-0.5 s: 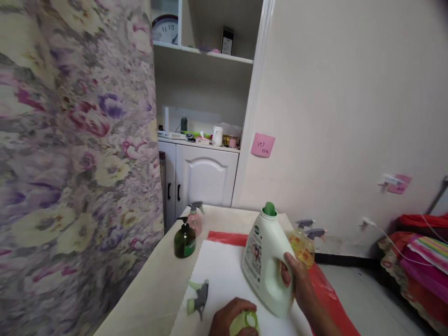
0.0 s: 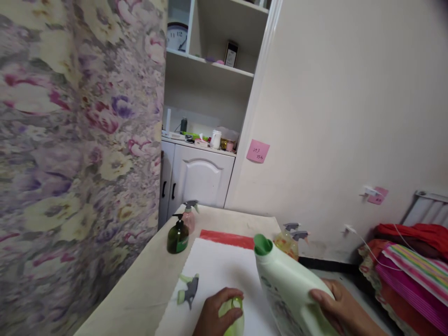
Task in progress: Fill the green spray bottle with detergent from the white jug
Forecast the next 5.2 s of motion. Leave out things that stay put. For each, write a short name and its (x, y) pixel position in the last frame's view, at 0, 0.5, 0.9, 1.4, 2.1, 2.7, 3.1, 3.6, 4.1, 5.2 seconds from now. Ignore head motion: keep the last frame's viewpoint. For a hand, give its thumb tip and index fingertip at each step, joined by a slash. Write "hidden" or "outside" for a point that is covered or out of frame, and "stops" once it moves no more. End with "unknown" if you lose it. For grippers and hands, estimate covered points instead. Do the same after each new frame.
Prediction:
white detergent jug: (294, 294) (295, 308) (296, 320) (299, 319) (301, 318) stops
translucent green spray bottle: (232, 318) (231, 326) (230, 329) stops

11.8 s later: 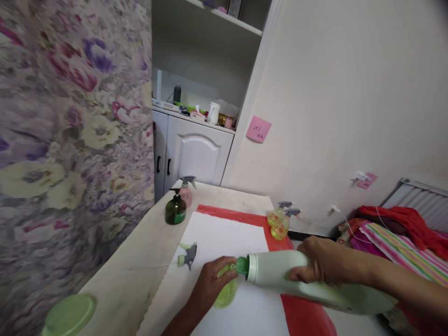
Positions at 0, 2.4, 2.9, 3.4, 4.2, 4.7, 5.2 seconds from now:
white detergent jug: (302, 279) (234, 224) stops
grey and green trigger spray head: (188, 256) (188, 256) (188, 256) (189, 254) (172, 233) (229, 252) (231, 256)
right hand: (292, 276)/(310, 276) (251, 220)/(249, 236) unknown

